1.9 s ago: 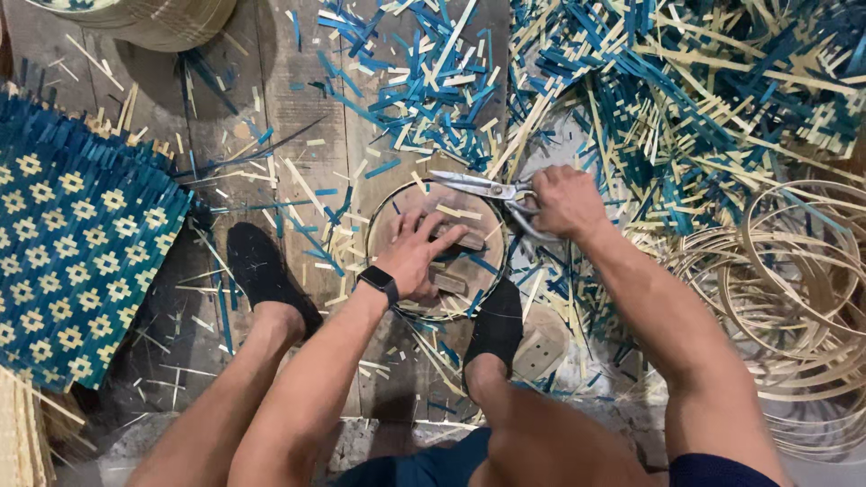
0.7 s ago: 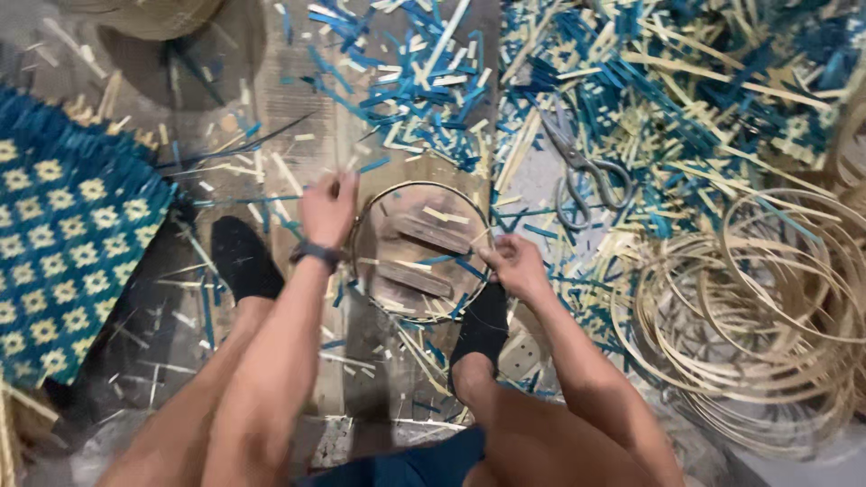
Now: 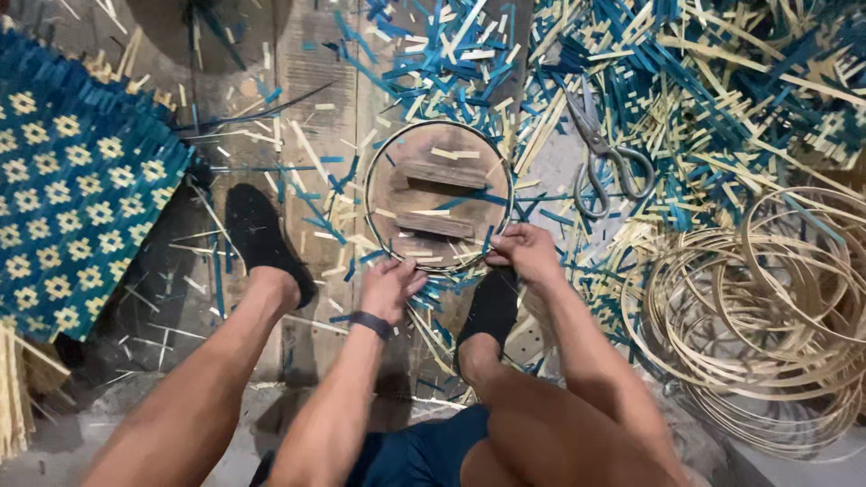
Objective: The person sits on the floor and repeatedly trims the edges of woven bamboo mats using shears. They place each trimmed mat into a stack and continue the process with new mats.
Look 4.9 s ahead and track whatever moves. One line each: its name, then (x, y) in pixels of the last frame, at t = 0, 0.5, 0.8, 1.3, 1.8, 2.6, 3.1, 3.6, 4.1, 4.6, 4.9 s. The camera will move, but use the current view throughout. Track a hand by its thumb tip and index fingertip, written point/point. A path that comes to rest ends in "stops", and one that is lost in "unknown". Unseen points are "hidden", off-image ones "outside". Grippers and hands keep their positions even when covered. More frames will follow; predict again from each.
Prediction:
round wooden mold: (438, 196) (435, 195) (455, 189) (539, 247) (512, 218) (479, 208) (480, 205) (448, 176) (437, 172) stops
round woven bamboo tray: (438, 198) (433, 200) (420, 190) (374, 165) (367, 53) outside outside outside stops
blue and cream woven mat: (74, 189) (74, 189) (74, 189) (74, 189) (74, 189) (74, 189) (74, 189) (74, 189) (82, 158) (258, 101) (170, 120)
left hand: (408, 260)/(405, 259) (421, 262)/(407, 258) (400, 231)/(384, 198) (330, 133)/(296, 128) (368, 172)/(388, 142) outside outside (208, 162)/(112, 97) (162, 203)/(145, 190) (177, 226)/(157, 190) (145, 263)/(129, 245)
right hand: (499, 236)/(502, 234) (461, 242)/(510, 173) (440, 212)/(452, 178) (581, 247)/(537, 230) (579, 236)/(557, 225) (520, 236)/(519, 239) (519, 226)/(526, 235) (481, 225)/(471, 252) (541, 217)/(531, 228) (534, 208)/(526, 218) (533, 222)/(528, 231)

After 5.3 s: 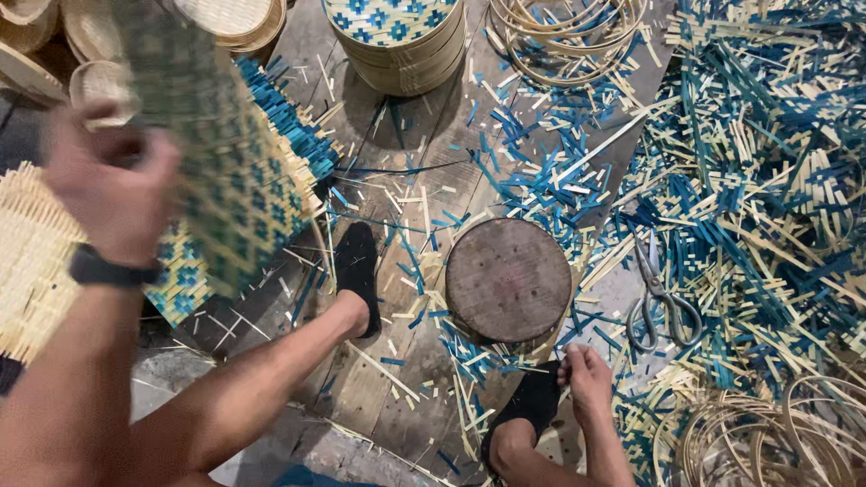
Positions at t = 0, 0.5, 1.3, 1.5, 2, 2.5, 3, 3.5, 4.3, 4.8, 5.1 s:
blue and cream woven mat: (203, 149) (516, 296) (501, 284) stops
bamboo hoop: hidden hidden hidden hidden outside (741, 369) (584, 458) (565, 354) (516, 321) (495, 295) (496, 289)
left hand: (246, 223)/(244, 199) (482, 354)/(488, 333) (437, 272)/(432, 267) (441, 272)/(436, 265) (432, 256)/(401, 229) (610, 370)/(639, 347) (577, 245)/(541, 330) (501, 241)/(513, 273) (444, 223)/(435, 250) (435, 268)/(432, 260) (435, 260)/(427, 258)
right hand: (572, 347)/(565, 352) (570, 330)/(571, 325) (562, 320)/(565, 311) (572, 322)/(580, 312) outside (739, 452)/(758, 432) (571, 352)/(573, 343) (635, 276)/(642, 246) (624, 291)/(606, 306) (560, 312)/(568, 306) (560, 311)/(568, 306)

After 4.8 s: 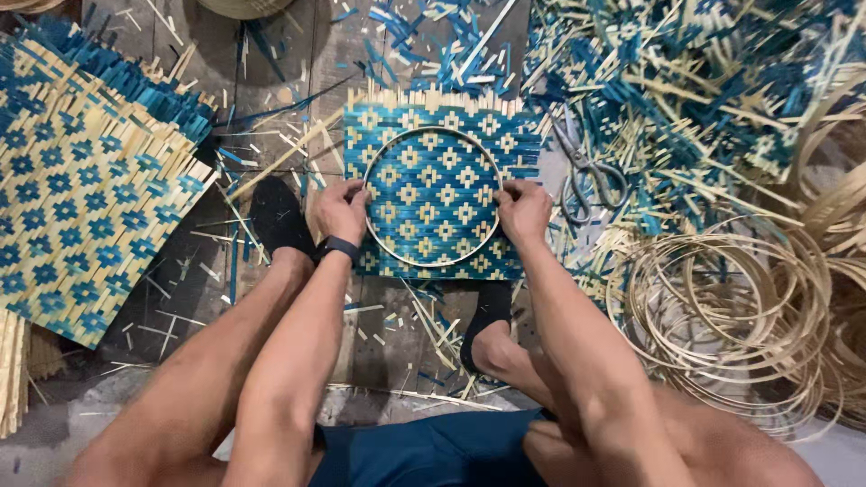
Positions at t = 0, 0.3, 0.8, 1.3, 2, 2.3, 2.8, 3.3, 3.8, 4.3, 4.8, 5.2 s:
metal shears: (579, 164) (579, 164) (579, 164) (579, 164) (579, 164) (579, 164) (579, 164) (579, 164) (579, 164) (579, 164) (579, 164) (565, 184)
round wooden mold: hidden hidden hidden hidden hidden hidden hidden hidden hidden hidden (444, 205) (426, 203)
blue and cream woven mat: (436, 189) (436, 189) (436, 189) (436, 189) (437, 177) (431, 181) (438, 194) (426, 199) (430, 210) (407, 194) (439, 196) (418, 194)
bamboo hoop: (433, 196) (432, 190) (433, 190) (433, 192) (440, 190) (431, 192) (438, 195) (426, 200) (430, 210) (407, 194) hidden hidden
left hand: (365, 188)/(360, 181) (363, 180)/(354, 181) (365, 184)/(359, 179) (366, 185)/(357, 177) (425, 125)/(423, 119) (423, 126)/(423, 115) (430, 125)/(420, 137) (429, 127)/(411, 139) (383, 145)/(378, 166) (398, 167)/(360, 149) (415, 257)/(438, 239) (422, 255)/(457, 174)
right hand: (500, 192)/(505, 184) (500, 192)/(506, 184) (501, 196)/(508, 188) (500, 194)/(504, 192) (398, 264)/(399, 220) (399, 260)/(395, 216) (455, 134)/(455, 135) (477, 142)/(479, 155) (475, 144)/(480, 159) (608, 167)/(620, 172) (573, 229)/(582, 226) (559, 225)/(585, 206)

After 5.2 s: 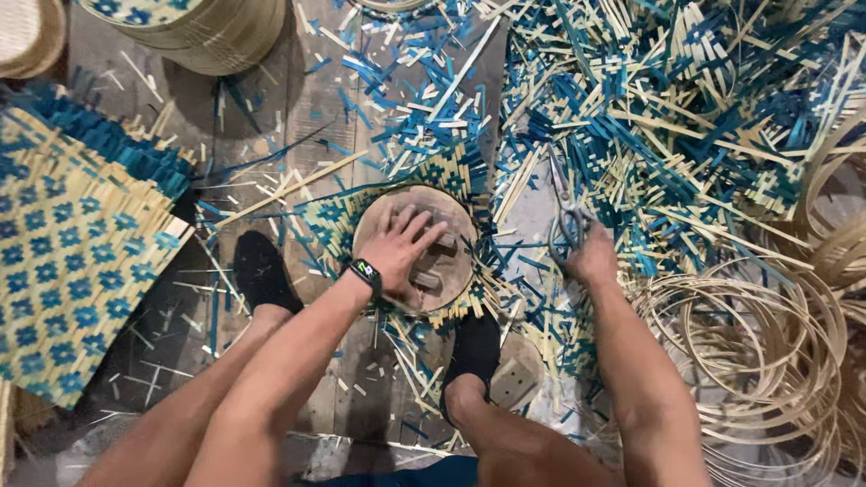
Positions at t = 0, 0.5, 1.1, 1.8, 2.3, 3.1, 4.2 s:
metal shears: (567, 214) (543, 305) (512, 244) (517, 220) (490, 209) (484, 208) (528, 199)
round wooden mold: (415, 248) (408, 222) (425, 242) (429, 250) (429, 258) stops
blue and cream woven mat: (406, 239) (401, 217) (414, 241) (418, 241) (423, 250) (424, 254) (427, 259)
woven mat offcut strip: hidden hidden hidden hidden hidden (501, 216) (561, 257)
left hand: (414, 300)/(445, 219) (447, 254)/(410, 187) (464, 257)/(412, 204) (451, 283)/(438, 216) (436, 298)/(455, 234) (460, 262)/(409, 220) (437, 304)/(460, 245)
right hand: (564, 255)/(591, 234) (534, 326)/(553, 310) (517, 266)/(539, 256) (533, 239)/(551, 230) (523, 215)/(530, 206) (522, 233)/(530, 210) (533, 232)/(545, 219)

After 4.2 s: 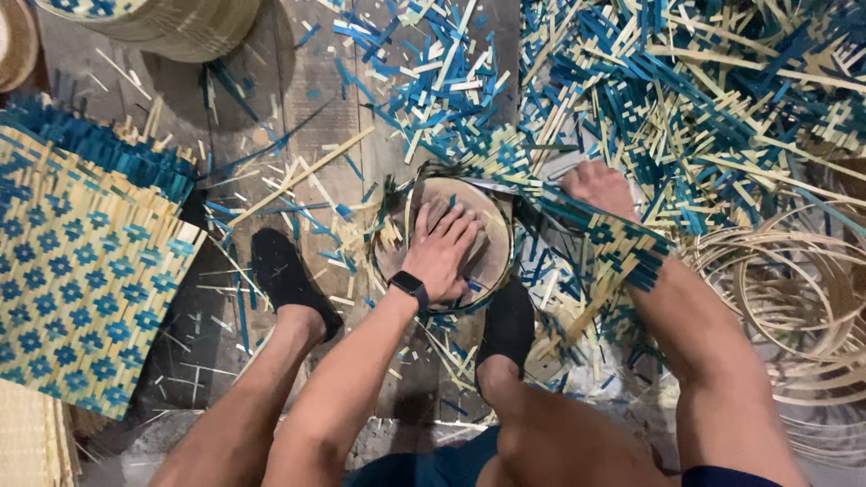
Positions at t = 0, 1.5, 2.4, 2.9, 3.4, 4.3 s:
metal shears: (548, 168) (527, 195) (485, 184) (581, 197) (665, 208) (625, 189)
round wooden mold: (444, 241) (434, 246) (442, 251) (445, 244) (456, 253) (451, 260)
blue and cream woven mat: (444, 241) (434, 246) (442, 252) (445, 246) (456, 255) (452, 261)
woven mat offcut strip: (589, 223) (527, 220) (554, 203) (572, 128) (844, 242) (844, 242)
left hand: (459, 286)/(477, 222) (473, 273)/(430, 213) (444, 295)/(463, 227) (444, 266)/(479, 219) (436, 227)/(427, 201) (426, 182)/(415, 189)
right hand: (556, 199)/(569, 184) (543, 203)/(562, 201) (534, 195)/(540, 178) (558, 170)/(555, 137) (656, 219)/(676, 220) (506, 262)/(516, 255)

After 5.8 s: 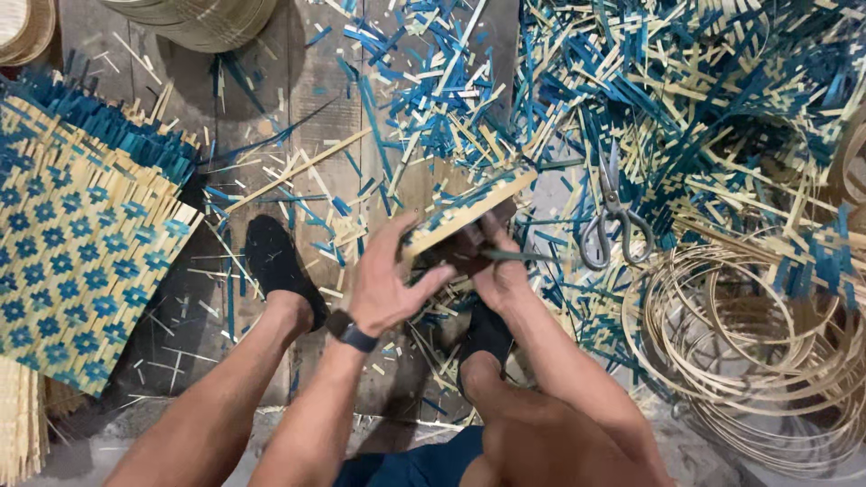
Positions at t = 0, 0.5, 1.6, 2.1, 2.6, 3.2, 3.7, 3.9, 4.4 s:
round wooden mold: (476, 241) (508, 253) (430, 199) stops
blue and cream woven mat: (467, 212) (348, 181) (434, 171) outside outside outside outside outside hidden
blue and cream woven mat: (81, 250) (81, 250) (81, 250) (81, 250) (81, 250) (45, 244) (430, 208) (430, 203) (454, 141)
bamboo hoop: (470, 216) (348, 182) (441, 171) outside outside outside hidden hidden hidden
left hand: (441, 270)/(412, 220) (264, 169)/(275, 177) (404, 255)/(424, 233) outside (214, 51)/outside (87, 228)/(87, 232) (453, 287)/(438, 237) (362, 217)/(353, 211) (318, 180)/(315, 156)
right hand: (490, 217)/(467, 209) (561, 257)/(513, 234) (480, 279)/(480, 278) (486, 278)/(486, 276) (483, 274)/(483, 271) (491, 266)/(494, 263) (514, 216)/(517, 211) (514, 214)/(516, 205) (556, 188)/(561, 167)

